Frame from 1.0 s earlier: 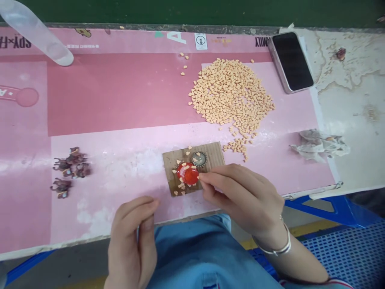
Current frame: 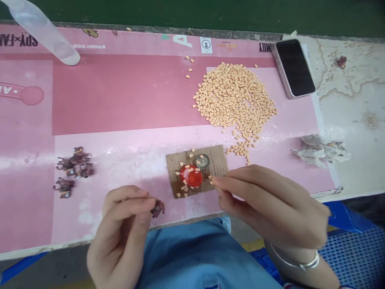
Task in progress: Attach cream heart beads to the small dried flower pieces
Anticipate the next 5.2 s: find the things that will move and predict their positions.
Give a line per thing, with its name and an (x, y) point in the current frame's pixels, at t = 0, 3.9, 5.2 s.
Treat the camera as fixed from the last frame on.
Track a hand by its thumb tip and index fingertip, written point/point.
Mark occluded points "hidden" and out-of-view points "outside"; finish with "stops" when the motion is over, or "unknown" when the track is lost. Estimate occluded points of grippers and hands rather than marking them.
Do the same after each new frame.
small dark dried flower piece: (64, 188) (122, 230) hidden
right hand: (221, 180)/(211, 192) (249, 172)/(241, 181) (209, 195)/(224, 228)

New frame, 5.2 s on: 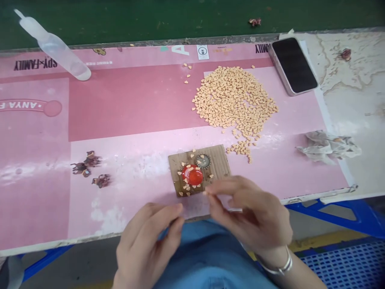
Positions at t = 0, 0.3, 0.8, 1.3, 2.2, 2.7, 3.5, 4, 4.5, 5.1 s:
small dark dried flower piece: hidden hidden (162, 200) (182, 212) (153, 84) (175, 60) (211, 22) stops
small dark dried flower piece: (91, 159) (91, 159) (91, 159) (91, 159) hidden hidden (100, 160) (112, 172) (130, 189) (145, 190)
cream heart bead: (205, 193) (202, 175) (204, 178) (194, 211) hidden hidden hidden hidden hidden hidden
cream heart bead: hidden hidden hidden hidden hidden hidden (250, 158) (231, 167) (202, 179) (201, 180)
left hand: (168, 212)/(181, 215) (155, 208)/(170, 200) (156, 206)/(155, 179) (169, 206)/(170, 206) (143, 89)/(140, 78) unknown
right hand: (209, 193)/(222, 222) (210, 180)/(208, 195) (211, 181)/(205, 197) (206, 207)/(199, 232) (267, 173)/(274, 158) (280, 170)/(280, 160) (261, 161)/(258, 162) (259, 161)/(253, 170) (211, 179)/(220, 202) (209, 184)/(210, 200)

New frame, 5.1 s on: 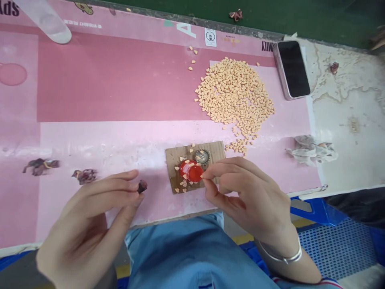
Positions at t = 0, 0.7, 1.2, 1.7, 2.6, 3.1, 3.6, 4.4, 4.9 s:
small dark dried flower piece: (141, 187) (173, 219) (180, 226) (183, 211) outside outside stops
small dark dried flower piece: (85, 176) (85, 176) (85, 176) (85, 176) (85, 176) (85, 176) (85, 176) (85, 176) (93, 182)
cream heart bead: (202, 177) (197, 211) hidden hidden hidden hidden hidden hidden hidden
cream heart bead: hidden hidden hidden hidden hidden hidden (224, 217) (195, 221) (201, 171)
left hand: (138, 193)/(135, 199) (161, 213)/(154, 222) (168, 212)/(162, 215) (176, 203)/(156, 218) outside (139, 10)/(135, 10) (205, 224)/(209, 227) (179, 224)/(179, 232) (97, 185)/(92, 173)
right hand: (209, 181)/(212, 198) (198, 205)/(254, 253) unknown

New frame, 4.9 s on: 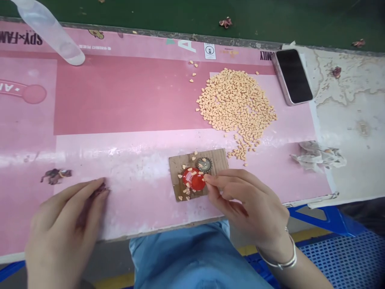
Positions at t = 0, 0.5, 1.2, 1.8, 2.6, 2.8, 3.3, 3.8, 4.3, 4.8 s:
small dark dried flower piece: (101, 189) (115, 194) (176, 211) (191, 218) (197, 223) (199, 221) (192, 211) (148, 55) (135, 8) (314, 25)
cream heart bead: (203, 179) (203, 176) (199, 194) (214, 201) (199, 217) (194, 213) (170, 197) hidden hidden hidden
left hand: (105, 192)/(101, 181) (117, 197)/(110, 198) (169, 212)/(158, 185) (172, 215)/(180, 201) (169, 209)/(203, 203) (166, 208)/(207, 201) (156, 195)/(178, 179) unknown
right hand: (212, 184)/(214, 204) (210, 180)/(211, 201) (209, 192)/(242, 238) (216, 193)/(250, 221) (202, 211)/(244, 258) (200, 211)/(214, 253) (238, 197)/(246, 206) (264, 179)/(277, 175) (273, 180)/(271, 176) (241, 188)/(232, 184)

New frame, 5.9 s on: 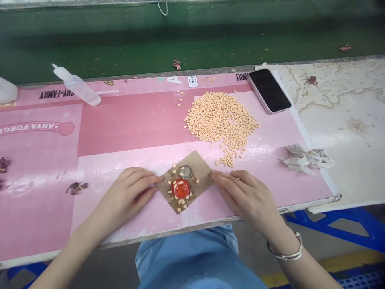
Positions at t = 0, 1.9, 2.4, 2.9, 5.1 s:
small dark dried flower piece: (76, 188) (179, 242) hidden hidden (173, 222)
cream heart bead: hidden hidden (184, 237) (187, 200) (178, 220)
left hand: (152, 184)/(161, 181) (192, 246)/(198, 250) (178, 229)/(181, 242) (162, 220)/(162, 209) (159, 229)/(169, 229)
right hand: (223, 182)/(207, 173) (197, 234)/(188, 259) (195, 226)/(186, 246) (192, 200)/(195, 225) unknown

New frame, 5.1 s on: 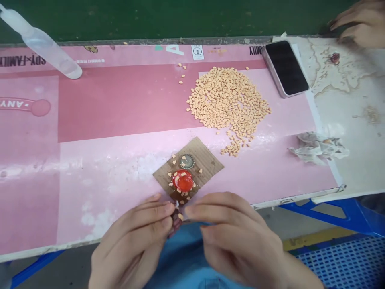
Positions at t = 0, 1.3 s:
small dark dried flower piece: (176, 219) (156, 18)
left hand: (160, 227)/(171, 227) (142, 63)/(137, 64)

